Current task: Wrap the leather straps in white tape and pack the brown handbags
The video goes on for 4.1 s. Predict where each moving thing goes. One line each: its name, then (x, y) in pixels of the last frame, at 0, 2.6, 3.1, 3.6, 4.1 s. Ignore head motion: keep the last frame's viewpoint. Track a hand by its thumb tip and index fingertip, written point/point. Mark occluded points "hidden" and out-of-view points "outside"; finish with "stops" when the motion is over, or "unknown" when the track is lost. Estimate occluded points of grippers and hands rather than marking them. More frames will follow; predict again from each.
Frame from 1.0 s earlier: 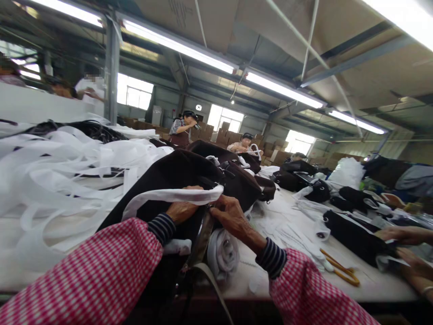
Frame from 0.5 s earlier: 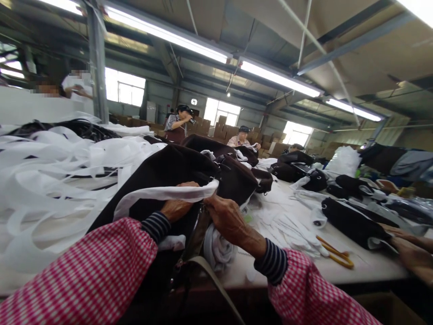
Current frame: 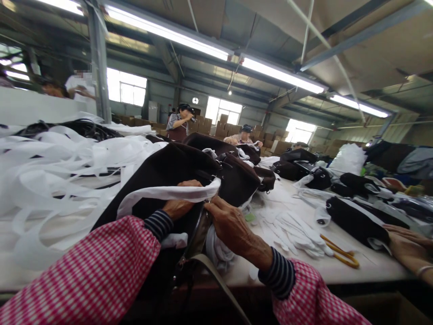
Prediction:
large dark brown handbag with white-wrapped handle: (164, 206) (160, 204) (162, 205) (164, 201) (173, 198)
right hand: (216, 213)/(204, 213) (212, 205)/(212, 205) (212, 205)/(211, 198) (209, 204)/(211, 200) (216, 206)/(219, 205)

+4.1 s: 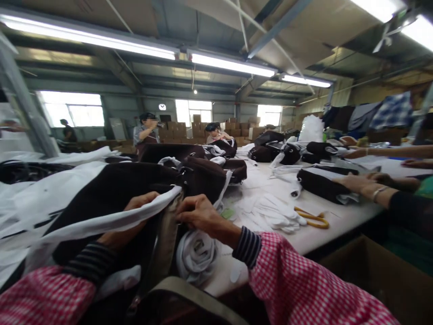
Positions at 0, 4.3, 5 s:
large dark brown handbag with white-wrapped handle: (112, 233) hidden (96, 246)
right hand: (177, 220)/(178, 218) (204, 237)/(194, 238) (206, 231)/(204, 233)

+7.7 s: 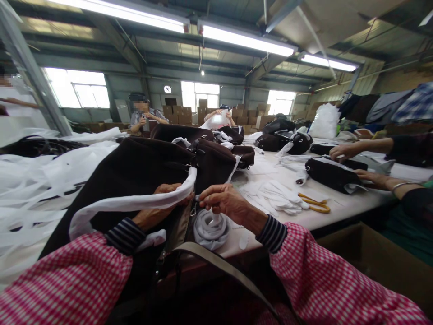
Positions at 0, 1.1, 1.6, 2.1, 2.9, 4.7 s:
left hand: (191, 197)/(189, 199) (191, 198)/(188, 200) (191, 197)/(189, 202) (191, 198)/(185, 204) (189, 197)/(185, 204) (166, 230)/(172, 215)
right hand: (206, 203)/(200, 199) (199, 186)/(204, 190) (194, 190)/(196, 195) (192, 189)/(194, 197) (189, 188)/(194, 197) (247, 224)/(245, 217)

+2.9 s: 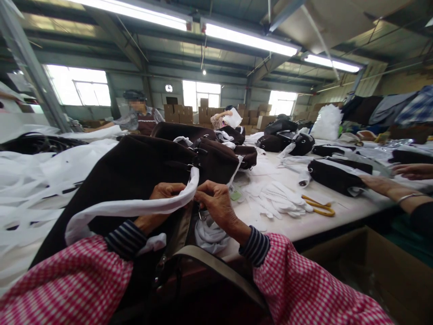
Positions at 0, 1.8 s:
large dark brown handbag with white-wrapped handle: (131, 206) (122, 210)
left hand: (191, 198)/(187, 205) (167, 232)/(173, 216)
right hand: (191, 189)/(197, 197) (250, 226)/(247, 219)

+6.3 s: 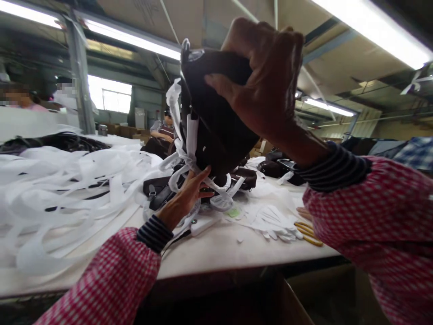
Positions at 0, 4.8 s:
dark brown handbag with silver zipper: (218, 116) (181, 236)
left hand: (210, 170)/(207, 168) (188, 198)/(186, 193)
right hand: (213, 78)/(225, 64) (222, 282)/(229, 293)

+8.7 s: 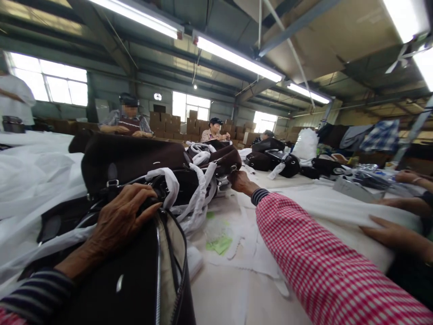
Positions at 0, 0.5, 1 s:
dark brown handbag with silver zipper: (132, 271) outside outside
coiled white-wrapped strap: (227, 182) (270, 241) (278, 238)
left hand: (158, 204)/(155, 198) (156, 220)/(150, 217) (152, 224)/(150, 219)
right hand: (235, 184)/(232, 181) (283, 254)/(276, 243) (220, 236)/(224, 239)

